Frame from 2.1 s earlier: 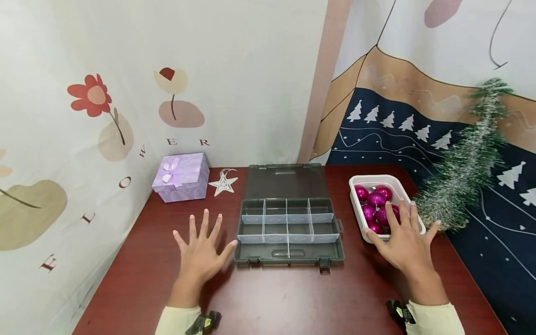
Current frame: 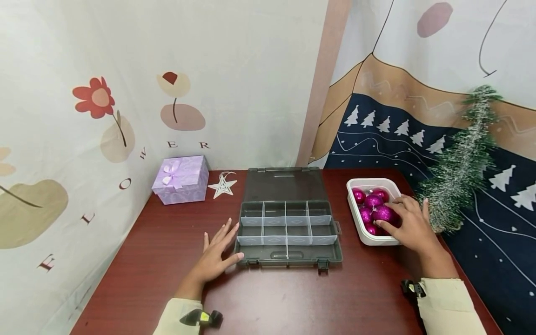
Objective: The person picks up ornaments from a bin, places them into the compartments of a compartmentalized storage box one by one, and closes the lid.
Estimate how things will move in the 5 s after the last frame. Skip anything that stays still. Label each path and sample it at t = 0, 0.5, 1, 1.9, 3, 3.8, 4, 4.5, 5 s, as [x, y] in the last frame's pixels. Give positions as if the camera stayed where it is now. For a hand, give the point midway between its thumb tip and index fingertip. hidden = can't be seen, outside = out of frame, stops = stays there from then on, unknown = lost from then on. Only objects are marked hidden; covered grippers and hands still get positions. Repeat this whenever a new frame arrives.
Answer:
magenta glitter ball ornament: [384, 215] [381, 209] [376, 201] [345, 197] [292, 196] [268, 195] [264, 198] [254, 200] [253, 205]
right hand: [376, 214] [376, 208] [369, 203] [337, 195] [283, 196] [260, 196] [255, 200] [244, 201] [244, 206]

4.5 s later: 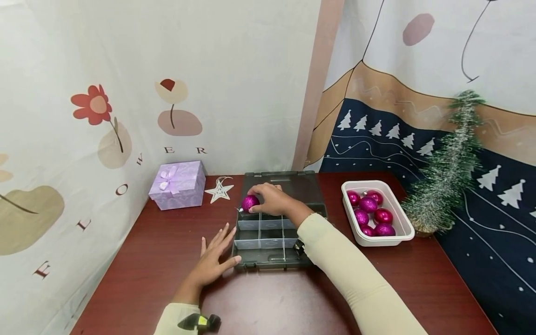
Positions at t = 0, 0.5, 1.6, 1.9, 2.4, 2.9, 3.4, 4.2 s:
magenta glitter ball ornament: [250, 203] [250, 208] [250, 213] stops
right hand: [241, 204] [241, 209] [240, 213] [241, 211] [250, 207] [263, 205] [279, 198] [306, 198]

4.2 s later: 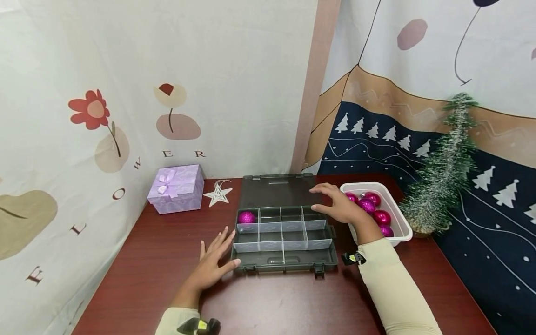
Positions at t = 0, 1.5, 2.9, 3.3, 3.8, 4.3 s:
magenta glitter ball ornament: [366, 206] [366, 205] [365, 204] [366, 201] [364, 198] [355, 196]
right hand: [304, 200] [359, 202] [360, 204] [362, 200] [360, 197] [352, 194]

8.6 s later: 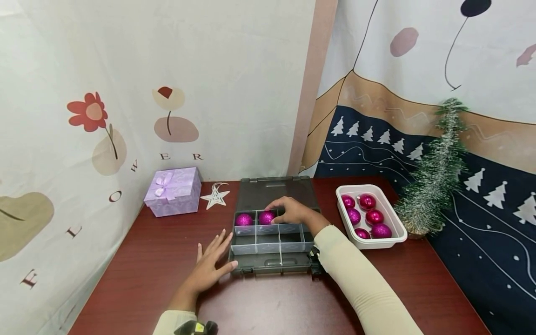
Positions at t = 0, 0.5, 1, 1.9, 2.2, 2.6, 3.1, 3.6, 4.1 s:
right hand: [261, 218] [263, 215] [270, 208] [301, 203] [313, 205] [333, 206] [347, 208] [347, 211] [346, 214]

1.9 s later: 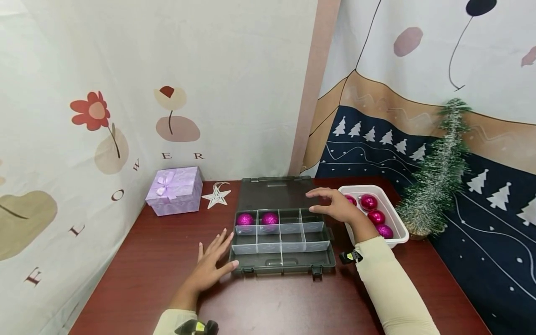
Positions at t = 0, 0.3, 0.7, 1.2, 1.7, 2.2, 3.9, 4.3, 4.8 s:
magenta glitter ball ornament: [355, 216] [355, 216] [355, 216] [355, 216] [355, 216] [354, 216] [361, 203] [357, 198] [351, 194]
right hand: [302, 203] [314, 205] [334, 206] [348, 208] [349, 211] [347, 214] [358, 202] [355, 197] [347, 194]

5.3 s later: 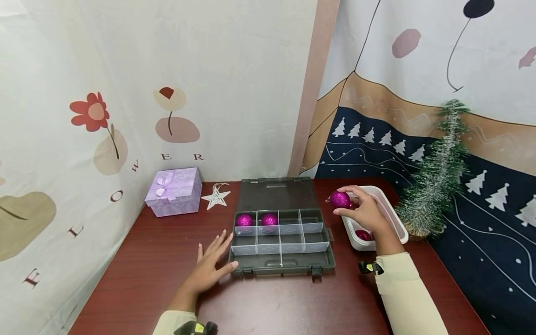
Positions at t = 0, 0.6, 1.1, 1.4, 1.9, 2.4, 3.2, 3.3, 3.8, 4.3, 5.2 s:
magenta glitter ball ornament: [339, 200] [326, 202] [311, 200] [304, 201] [297, 205] [293, 208] [291, 213] [291, 213] [291, 216] stops
right hand: [330, 200] [317, 201] [304, 200] [298, 202] [291, 205] [286, 209] [285, 213] [285, 213] [284, 216] [284, 218] [293, 208]

